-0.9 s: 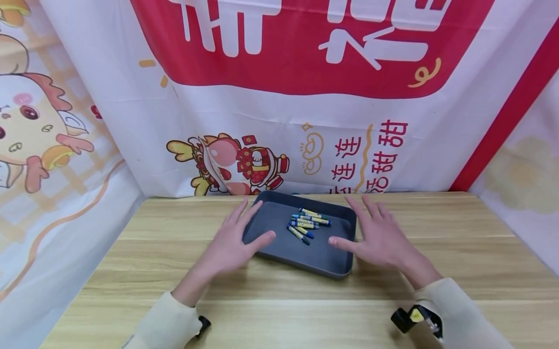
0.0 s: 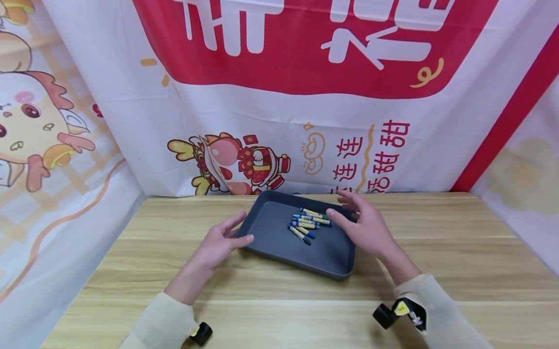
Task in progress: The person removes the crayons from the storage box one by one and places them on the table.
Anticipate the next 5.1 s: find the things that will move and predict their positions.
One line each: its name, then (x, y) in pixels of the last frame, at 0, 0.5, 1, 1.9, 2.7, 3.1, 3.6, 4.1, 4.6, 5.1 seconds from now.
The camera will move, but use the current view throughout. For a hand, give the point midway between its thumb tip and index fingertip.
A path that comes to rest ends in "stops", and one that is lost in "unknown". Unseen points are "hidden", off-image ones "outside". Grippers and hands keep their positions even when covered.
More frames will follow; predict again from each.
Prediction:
blue crayon with yellow wrapper: (305, 223) (305, 223) (305, 223) (305, 223) (303, 224) (303, 224) (304, 224) (305, 223) (315, 214) (335, 206)
right hand: (328, 199) (317, 197) (306, 207) (299, 220) (298, 223) (298, 224) (297, 223) (298, 221) (308, 213) (328, 202)

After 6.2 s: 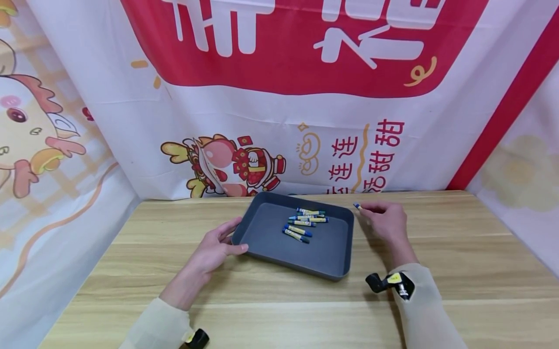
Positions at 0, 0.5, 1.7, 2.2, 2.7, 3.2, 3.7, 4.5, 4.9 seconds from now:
blue crayon with yellow wrapper: (362, 209) (363, 216) (365, 222) stops
right hand: (357, 207) (357, 212) (353, 202) (338, 196) (322, 199) (310, 206) (307, 211) (299, 225) (298, 229)

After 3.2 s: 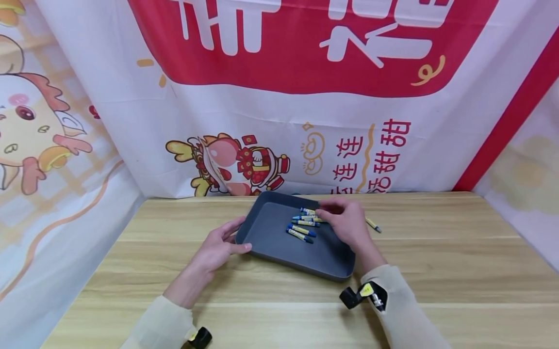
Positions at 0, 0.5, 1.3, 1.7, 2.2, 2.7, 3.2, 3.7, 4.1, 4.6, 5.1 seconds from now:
blue crayon with yellow wrapper: (302, 231) (302, 231) (302, 231) (301, 229) (301, 230) (302, 222) (312, 211) (326, 205) (338, 200) (352, 200) (359, 201)
right hand: (314, 206) (311, 211) (303, 225) (302, 229) (301, 230) (303, 223) (313, 214) (327, 206) (338, 202) (350, 200) (357, 202)

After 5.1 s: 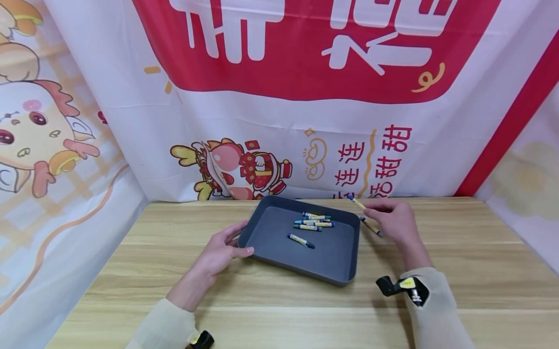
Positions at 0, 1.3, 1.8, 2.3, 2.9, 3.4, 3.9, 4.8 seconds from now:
blue crayon with yellow wrapper: (361, 206) (369, 215) (373, 221) stops
right hand: (359, 206) (368, 216) (371, 221) (373, 224) (373, 224) (372, 222) (366, 211) (347, 208)

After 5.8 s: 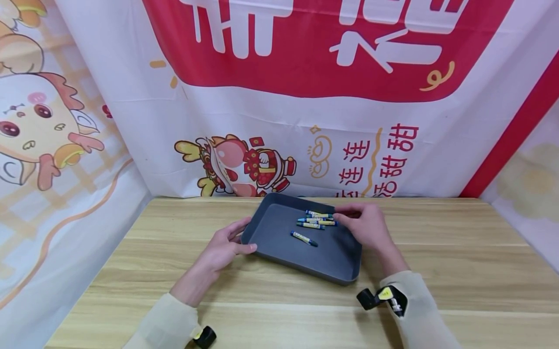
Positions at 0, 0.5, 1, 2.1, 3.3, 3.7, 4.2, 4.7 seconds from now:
dark blue crayon with yellow wrapper: (304, 238) (304, 238) (304, 238) (303, 239) (303, 239) (304, 232) (314, 222) (325, 215)
right hand: (330, 211) (313, 220) (307, 232) (305, 242) (303, 239) (305, 233) (315, 224) (327, 217)

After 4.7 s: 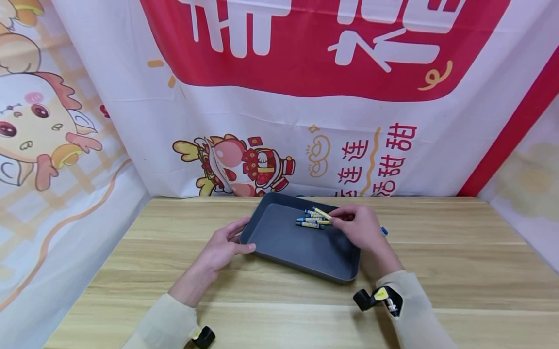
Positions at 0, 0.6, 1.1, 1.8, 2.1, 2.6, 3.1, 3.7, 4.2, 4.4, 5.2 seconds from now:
dark blue crayon with yellow wrapper: (324, 214) (332, 211) (342, 210) (361, 207) (368, 209) (375, 213) (377, 215) stops
right hand: (326, 217) (333, 214) (343, 211) (360, 209) (367, 210) (374, 214) (377, 217) (379, 219) (378, 221) (378, 222) (373, 215)

